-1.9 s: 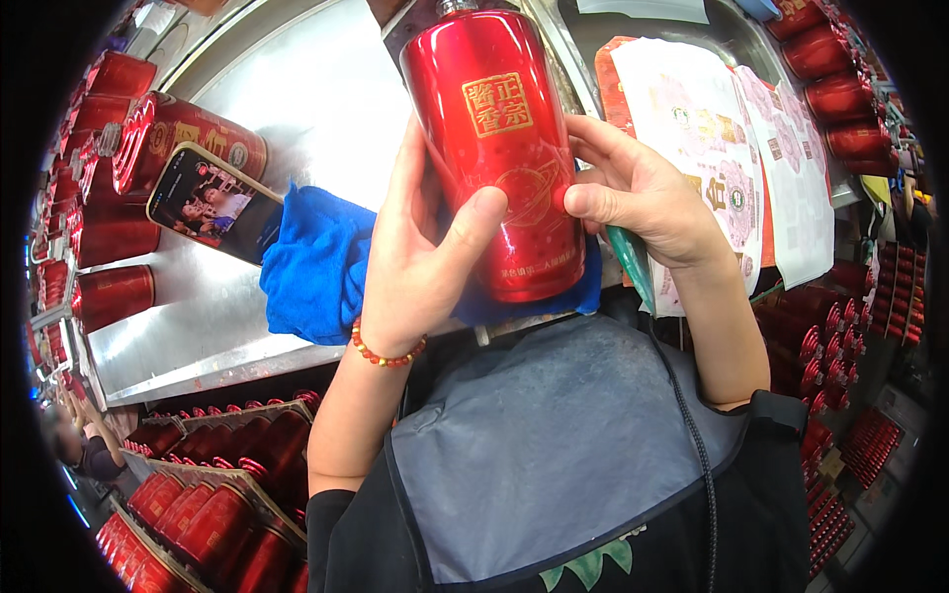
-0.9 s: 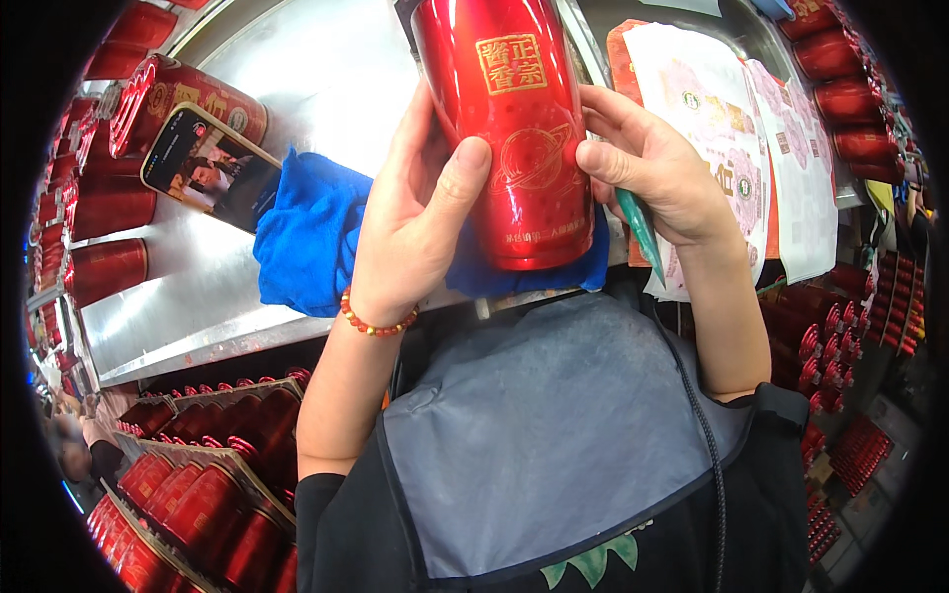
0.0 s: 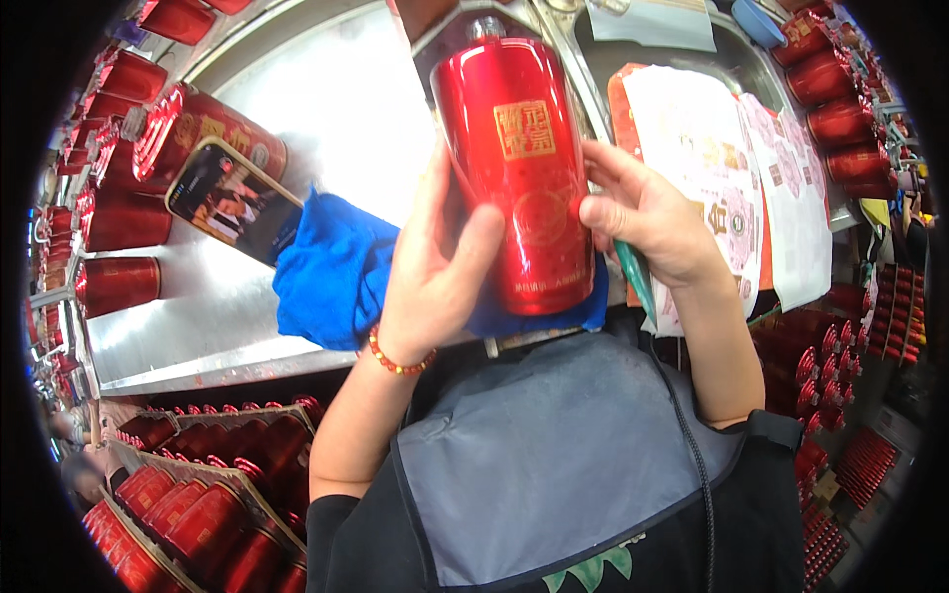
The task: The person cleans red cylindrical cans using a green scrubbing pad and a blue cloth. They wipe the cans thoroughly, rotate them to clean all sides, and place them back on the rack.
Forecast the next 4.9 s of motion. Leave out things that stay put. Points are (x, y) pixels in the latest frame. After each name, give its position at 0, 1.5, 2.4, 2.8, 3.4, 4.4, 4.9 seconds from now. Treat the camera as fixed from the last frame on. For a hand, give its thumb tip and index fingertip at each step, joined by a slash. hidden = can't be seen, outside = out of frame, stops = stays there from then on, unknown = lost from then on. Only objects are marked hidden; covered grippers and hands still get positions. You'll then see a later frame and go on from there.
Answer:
red bottle with gold lettering: (519, 170) (498, 176) (513, 174) (525, 165) (525, 168) (533, 152) (538, 161)
green scraper pad: (635, 274) (587, 199) (621, 305) (626, 290) (628, 232) (589, 325) (599, 270)
left hand: (494, 216)/(449, 140) (527, 267)/(442, 160) (541, 295)/(453, 145) (548, 279)/(458, 128) (549, 272)/(457, 124) (570, 272)/(455, 132) (572, 264)/(452, 131)
right hand: (577, 204)/(553, 145) (596, 203)/(586, 172) (638, 317)/(621, 294) (642, 295)/(621, 281) (637, 249)/(616, 227) (617, 326)/(570, 291) (621, 281)/(563, 244)

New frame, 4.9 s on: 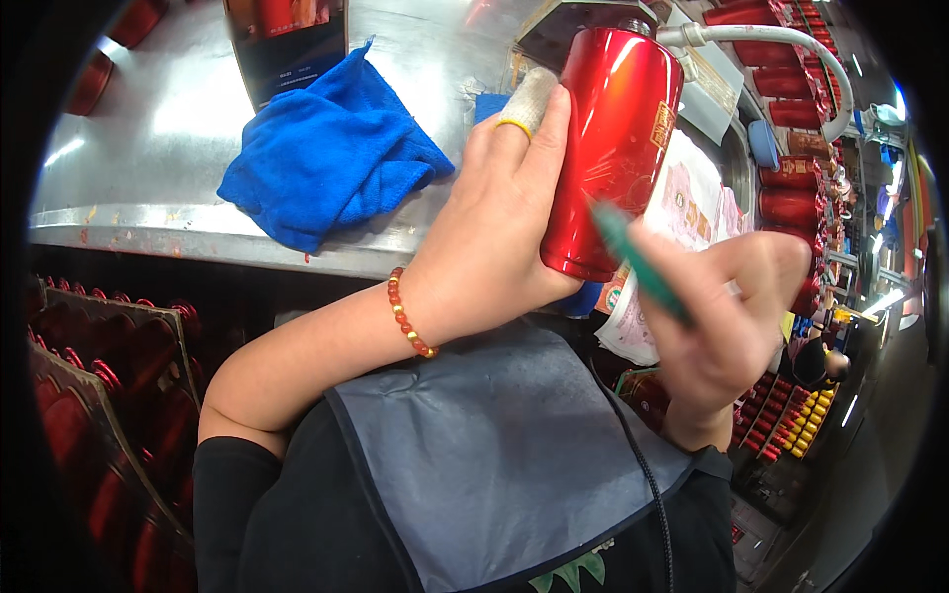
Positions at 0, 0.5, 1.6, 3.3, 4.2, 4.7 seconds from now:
green scraper pad: (638, 259) (626, 219) (590, 320) (674, 232) (629, 286) (654, 275)
left hand: (571, 250)/(562, 79) (574, 261)/(560, 91) (537, 262)/(540, 88) (562, 256)/(532, 94) (549, 256)/(546, 94) (544, 253)/(542, 89)
right hand: (637, 278)/(636, 222) (625, 237)/(607, 190) (612, 315)/(602, 301) (659, 244)/(678, 218) (627, 283)/(636, 255) (633, 280)/(649, 254)

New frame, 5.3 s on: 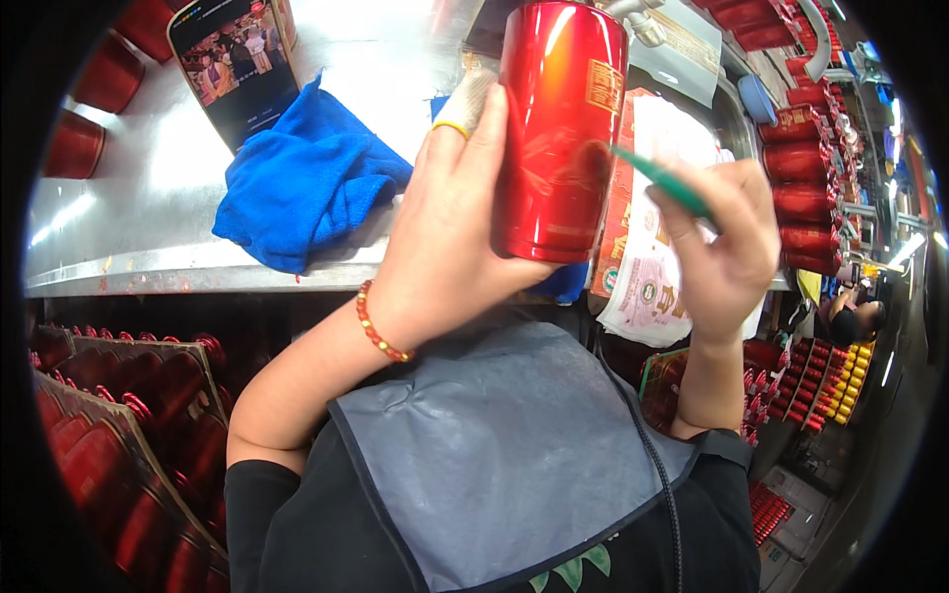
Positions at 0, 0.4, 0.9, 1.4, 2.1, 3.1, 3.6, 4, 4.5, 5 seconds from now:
red bottle with gold lettering: (560, 127) (566, 130) (550, 136) (532, 138) (516, 123) (510, 135) (505, 139) (506, 144) (509, 135) (558, 119)
green scraper pad: (661, 181) (549, 297) (666, 130) (612, 234) (599, 210) (729, 218) (695, 101) (697, 98) (719, 151) (752, 372)
thin gold decal strip: hidden hidden hidden hidden hidden hidden hidden hidden (646, 46) (652, 111)
left hand: (543, 246)/(506, 78) (538, 230)/(512, 85) (535, 258)/(492, 91) (495, 280)/(464, 90) (493, 255)/(462, 74) (492, 286)/(451, 103) (489, 279)/(435, 110) (492, 290)/(439, 116) (499, 281)/(445, 108) (658, 436)/(766, 195)
right hand: (638, 217)/(649, 171) (588, 270)/(567, 234) (655, 108)/(656, 79) (603, 260)/(596, 224) (603, 243)/(621, 211) (712, 153)/(710, 184) (691, 74)/(698, 90) (696, 73)/(699, 84) (704, 83)/(703, 87) (727, 294)/(729, 285)

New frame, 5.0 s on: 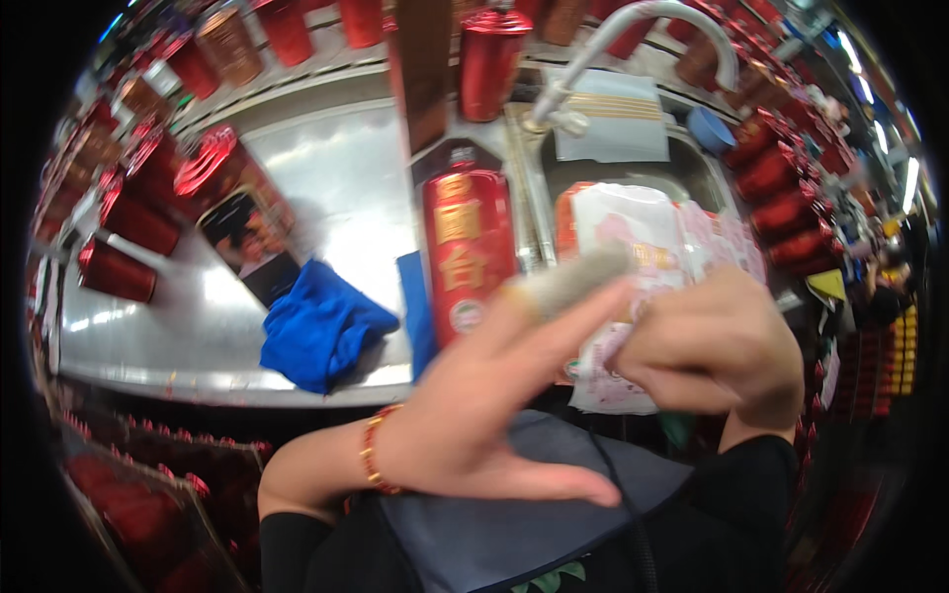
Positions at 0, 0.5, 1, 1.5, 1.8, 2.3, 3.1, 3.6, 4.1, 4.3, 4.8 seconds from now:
red bottle with gold lettering: (470, 245) (470, 245) (470, 245) (470, 245) (470, 245) (470, 245) (474, 267) stops
green scraper pad: (676, 430) (735, 392) (587, 450) (569, 419) (570, 415) (567, 414) (593, 436) (590, 426) (585, 416) (582, 408) (592, 397)
thin gold decal strip: (604, 197) (591, 376) (545, 373) (498, 369) (498, 366) (492, 365) (521, 362) (516, 365) (511, 366) (511, 363) (543, 350)
left hand: (588, 496)/(615, 283) (498, 411)/(507, 403) (524, 429)/(525, 413) (462, 376)/(460, 368) (461, 369)/(455, 366) (455, 385)/(402, 303) (504, 373)/(440, 281) (486, 366)/(442, 284) (477, 364)/(439, 287) (470, 383)/(450, 326) (495, 390)/(453, 326)
right hand: (638, 367)/(634, 360) (716, 326)/(697, 318) (542, 434)/(532, 397) (526, 373)/(529, 372) (529, 365)/(538, 363) (528, 363)/(544, 363) (566, 380)/(580, 377) (563, 371)/(572, 370) (552, 363)/(561, 363) (550, 357)/(558, 358) (566, 344)/(574, 349)

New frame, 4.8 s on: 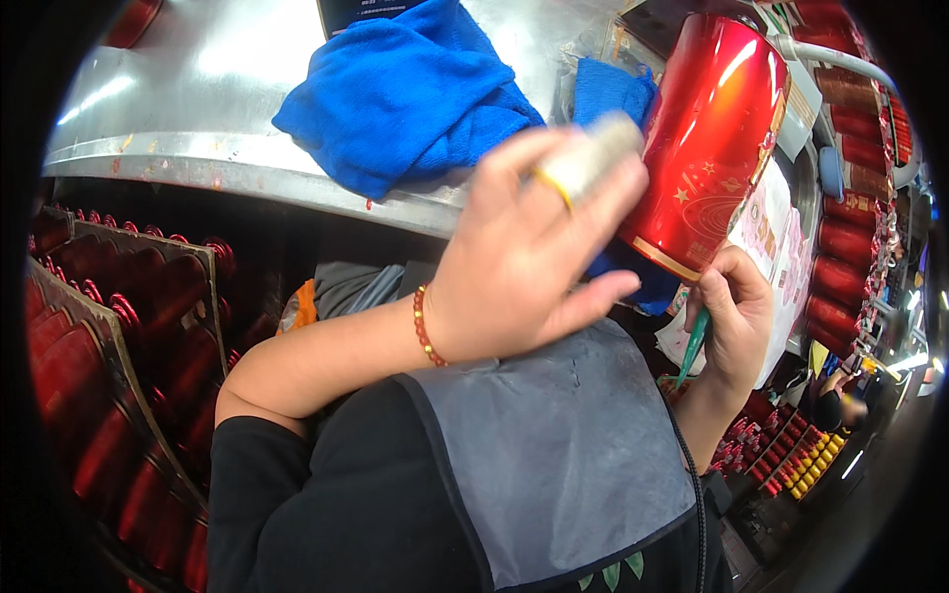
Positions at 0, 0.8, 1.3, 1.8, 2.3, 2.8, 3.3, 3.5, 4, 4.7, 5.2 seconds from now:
red bottle with gold lettering: (706, 142) (701, 145) (694, 143) (694, 143) (686, 131) (654, 133) (671, 136) (673, 136) (664, 137) (672, 140) (667, 127)
green scraper pad: (694, 341) (686, 344) (685, 341) (686, 344) (672, 340) (680, 347) (713, 384) (703, 369) (671, 338) stops
thin gold decal strip: (664, 261) (662, 263) (633, 246) (639, 261) (631, 261) (623, 261) (651, 270) (643, 265) (612, 261) (608, 260) (629, 269)
left hand: (621, 287)/(635, 186) (618, 227)/(631, 130) (606, 313)/(648, 284) (559, 288)/(596, 252) (633, 278)/(693, 259) (577, 234)/(610, 120) (607, 242)/(657, 118) (608, 245)/(660, 120) (554, 262)/(597, 192) (596, 302)/(650, 302) (617, 266)/(688, 183)
right hand: (696, 272)/(698, 281) (685, 272)/(686, 281) (682, 273)/(685, 282) (680, 272)/(683, 281) (665, 266)/(669, 273) (668, 275)/(676, 285) (703, 309)/(708, 319) (696, 294)/(701, 305) (660, 265)/(665, 271) (653, 265)/(660, 276) (661, 272)/(667, 277)

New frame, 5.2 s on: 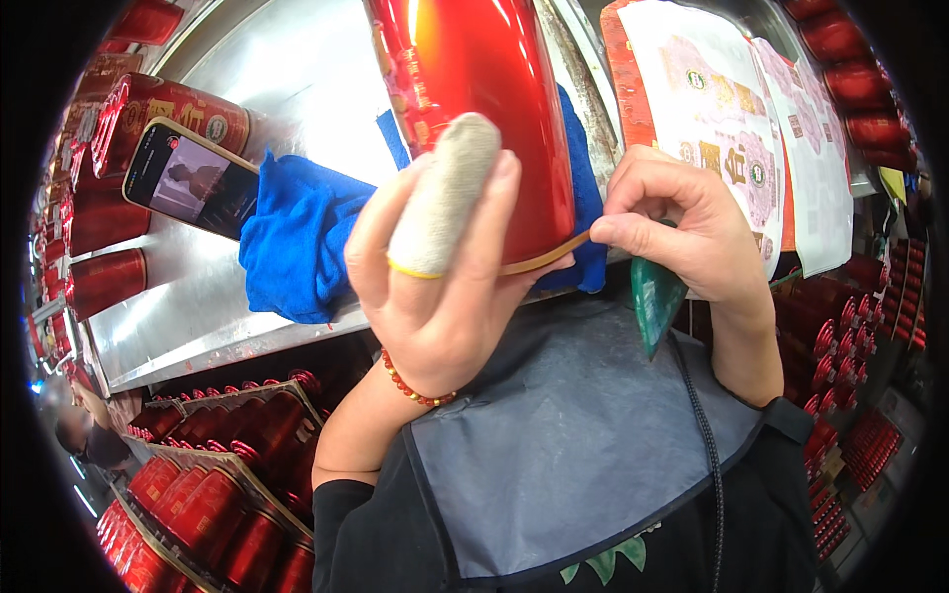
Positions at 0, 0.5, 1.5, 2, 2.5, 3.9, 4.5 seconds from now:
green scraper pad: (654, 301) (656, 306) (639, 307) (656, 308) (655, 299) (669, 252) (600, 86)
left hand: (549, 256)/(502, 157) (528, 272)/(422, 167) (553, 281)/(573, 251) (544, 258)/(462, 137) (504, 277)/(414, 150) (516, 315)/(542, 298) (498, 311)/(521, 288)
right hand: (598, 235)/(613, 233) (589, 240)/(611, 241) (579, 241)/(593, 237) (597, 236)/(607, 235) (594, 223)/(584, 169) (592, 173)/(575, 115) (427, 54)/(438, 36)

